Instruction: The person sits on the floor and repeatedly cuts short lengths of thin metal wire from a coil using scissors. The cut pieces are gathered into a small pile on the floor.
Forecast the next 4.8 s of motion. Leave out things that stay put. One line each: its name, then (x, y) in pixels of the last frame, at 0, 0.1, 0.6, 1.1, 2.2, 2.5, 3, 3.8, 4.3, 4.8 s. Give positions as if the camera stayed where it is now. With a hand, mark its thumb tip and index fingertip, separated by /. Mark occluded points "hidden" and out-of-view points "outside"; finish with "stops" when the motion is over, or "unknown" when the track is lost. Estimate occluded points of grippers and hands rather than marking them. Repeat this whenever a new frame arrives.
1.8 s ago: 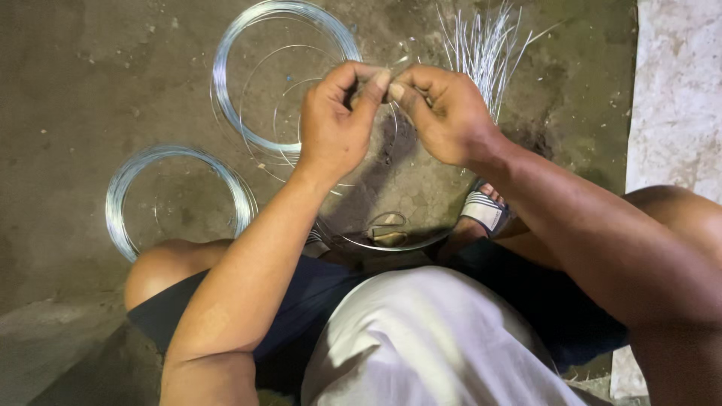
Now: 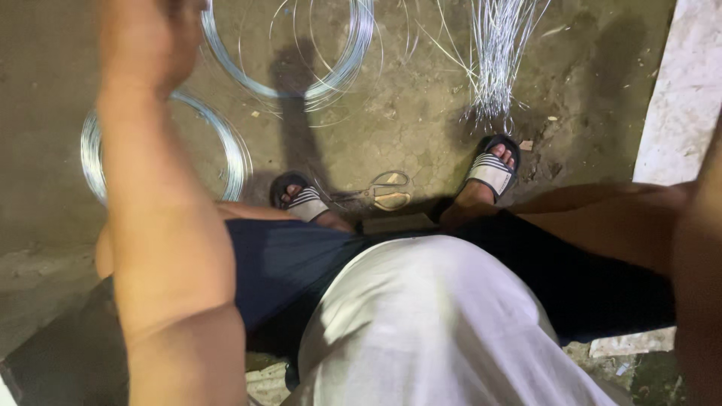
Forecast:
metal scissors: (381, 192) (381, 192) (381, 192) (373, 202) (420, 125) (409, 110) (406, 112) (397, 176) (397, 185) (396, 192)
short wire piece with looped end: hidden hidden (325, 50) (299, 16) (367, 59) (381, 70) (386, 83) outside (217, 18) (148, 50)
long thin loose wire strand: (378, 39) (387, 65) (372, 41) outside outside outside outside outside stops
left hand: outside (212, 5)/(211, 20) (346, 55)/(354, 61) (335, 55)/(338, 49) (356, 48)/(360, 48) (375, 62)/(374, 64) (383, 77)/(385, 83) (362, 65)/(368, 69) (238, 63)/(240, 74) (175, 86)/(174, 92)
right hand: outside outside (383, 99)/(364, 82) (392, 201)/(382, 188) (415, 140)/(402, 144) (397, 125)/(395, 144) (403, 132)/(418, 153) (410, 186)/(416, 175) (415, 189)/(414, 178) (406, 192)/(407, 178)

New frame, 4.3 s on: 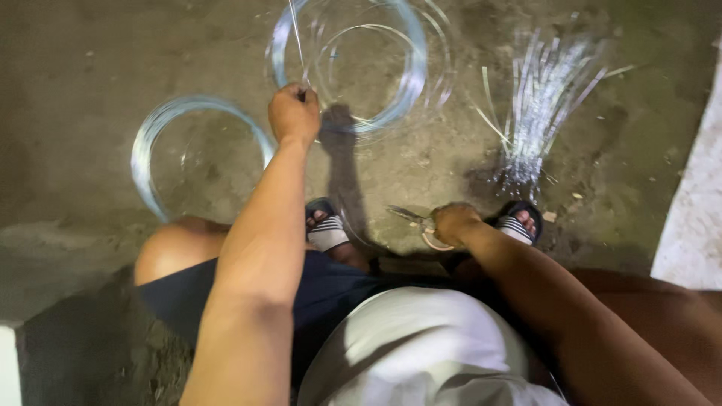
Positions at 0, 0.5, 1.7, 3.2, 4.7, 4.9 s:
short wire piece with looped end: (299, 45) (221, 53) (196, 6) stops
long thin loose wire strand: (446, 56) (446, 56) (446, 56) (360, 41) outside (397, 4)
left hand: (312, 88)/(310, 97) (245, 93)/(243, 98) (318, 107)/(319, 106) (327, 89)/(318, 74) outside (338, 13)/outside
right hand: (440, 234)/(440, 223) (429, 234)/(433, 222) (433, 219)/(438, 209) (425, 190)/(425, 183) (446, 146)/(445, 144) (448, 132)/(446, 133)

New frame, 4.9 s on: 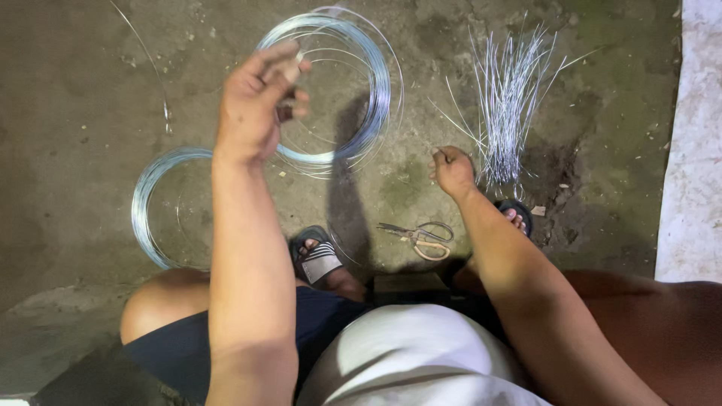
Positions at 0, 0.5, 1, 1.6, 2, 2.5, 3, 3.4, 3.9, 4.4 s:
short wire piece with looped end: hidden hidden hidden hidden hidden hidden hidden (569, 24) (493, 110) (460, 111)
long thin loose wire strand: (350, 51) (348, 104) (348, 81) (431, 85) (449, 143) (464, 88) (490, 112) (449, 111) (472, 167) (444, 144)
left hand: (294, 70)/(293, 46) (322, 186)/(331, 167) (291, 164)/(299, 153) (450, 152)/(449, 133) (408, 238)/(408, 237) (496, 193)/(509, 188) (536, 175)/(544, 172) (558, 23)/outside (484, 112)/(489, 92) (448, 125)/(457, 115)
right hand: (434, 151)/(433, 152) (433, 125)/(442, 109) (443, 97)/(443, 98) (474, 70)/(462, 70) (602, 81)/(584, 90) (668, 171)/(652, 148) (675, 178)/(667, 158) (613, 159)/(592, 145) (515, 141)/(499, 144) (479, 160)/(461, 156)

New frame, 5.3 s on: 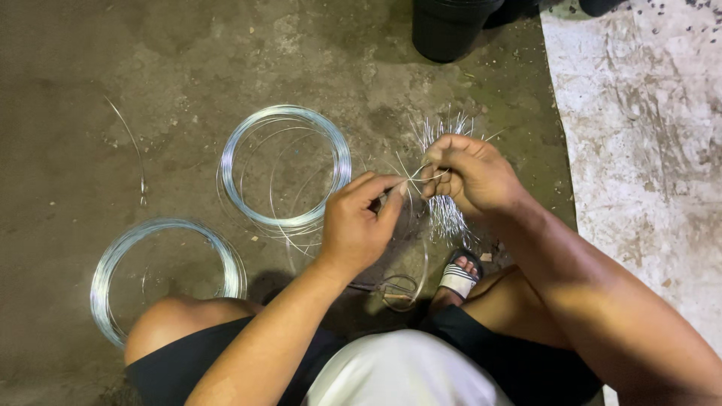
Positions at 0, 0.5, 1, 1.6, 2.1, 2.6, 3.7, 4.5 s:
short wire piece with looped end: (420, 174) (421, 170) (410, 165) (406, 172) (399, 169) (399, 191) (413, 207) (414, 186)
long thin loose wire strand: (424, 231) (422, 232) (422, 234) (414, 235) (418, 234) (418, 245) (407, 246) (426, 247)
left hand: (400, 192)/(401, 180) (401, 186)/(406, 181) (394, 180)/(398, 179) (394, 183)/(399, 178) (389, 180)/(390, 174) (394, 199)/(388, 192) (403, 214)/(406, 207) (400, 198)/(400, 190)
right hand: (437, 151)/(432, 159) (447, 152)/(436, 163) (425, 176)/(429, 171) (420, 174)/(427, 176) (416, 176)/(415, 168) (411, 202)/(423, 194) (426, 199)/(428, 199) (416, 210)/(425, 204)

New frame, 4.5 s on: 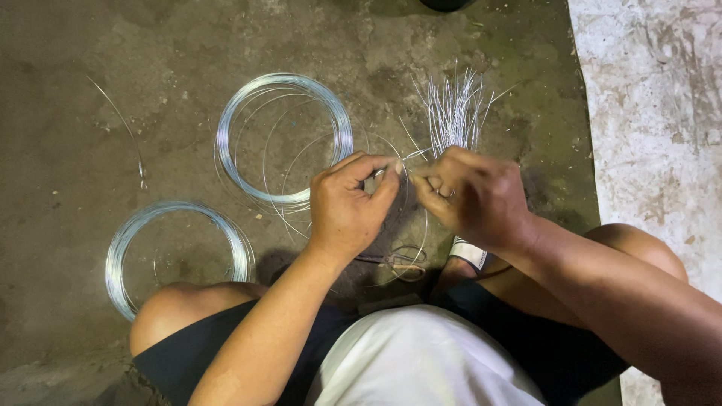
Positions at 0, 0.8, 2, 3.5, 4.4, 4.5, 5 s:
short wire piece with looped end: (411, 157) (411, 158) (411, 157) (414, 175) (398, 180) (397, 181) (421, 188)
long thin loose wire strand: (426, 223) (426, 224) (412, 222) (362, 130) (412, 225) stops
left hand: (395, 172)/(395, 162) (398, 172)/(397, 162) (396, 169)/(393, 158) (401, 185)/(403, 175) (403, 183)/(400, 176) (402, 183)/(400, 176) (411, 202)/(414, 190)
right hand: (414, 183)/(423, 176) (420, 177)/(412, 181) (418, 174)/(409, 184) (422, 186)/(428, 174) (421, 190)/(430, 179) (419, 191)/(441, 182) (431, 183)/(435, 201)

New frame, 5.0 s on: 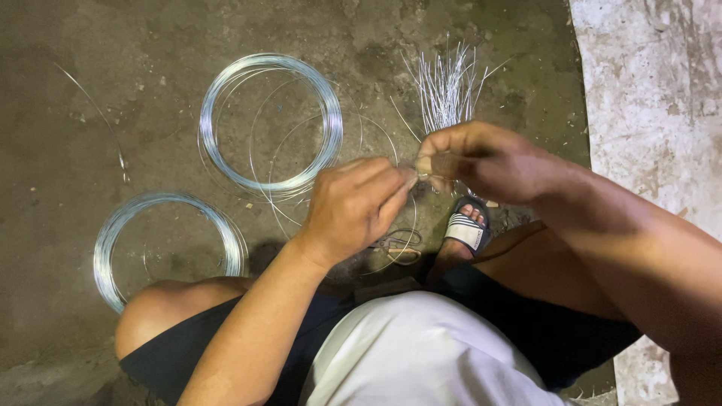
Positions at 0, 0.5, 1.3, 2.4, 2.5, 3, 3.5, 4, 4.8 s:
metal scissors: (394, 245) (394, 245) (394, 245) (394, 245) (394, 245) (394, 245) (388, 240) (398, 238) (398, 160)
short wire piece with looped end: (417, 174) (411, 168) (417, 154) (361, 159) (363, 162) (289, 95) (323, 112) (331, 136) (352, 168)
long thin loose wire strand: (414, 214) (360, 117) (339, 116) (351, 166) (349, 168) (337, 173) (333, 197) (317, 226) (324, 236)
left hand: (407, 189)/(411, 176) (403, 180)/(406, 169) (397, 167)/(395, 151) (287, 109)/(300, 98) (281, 108)/(294, 96) (302, 104)/(318, 94) (330, 125)/(351, 120) (335, 147)/(356, 149) (358, 162)/(377, 170)
right hand: (428, 167)/(432, 186) (427, 177)/(433, 168) (428, 155)/(441, 153) (439, 221)/(447, 213) (445, 221)/(455, 214) (449, 228)/(453, 183) (408, 251)/(397, 230) (406, 243)/(408, 228) (409, 187)/(386, 172)

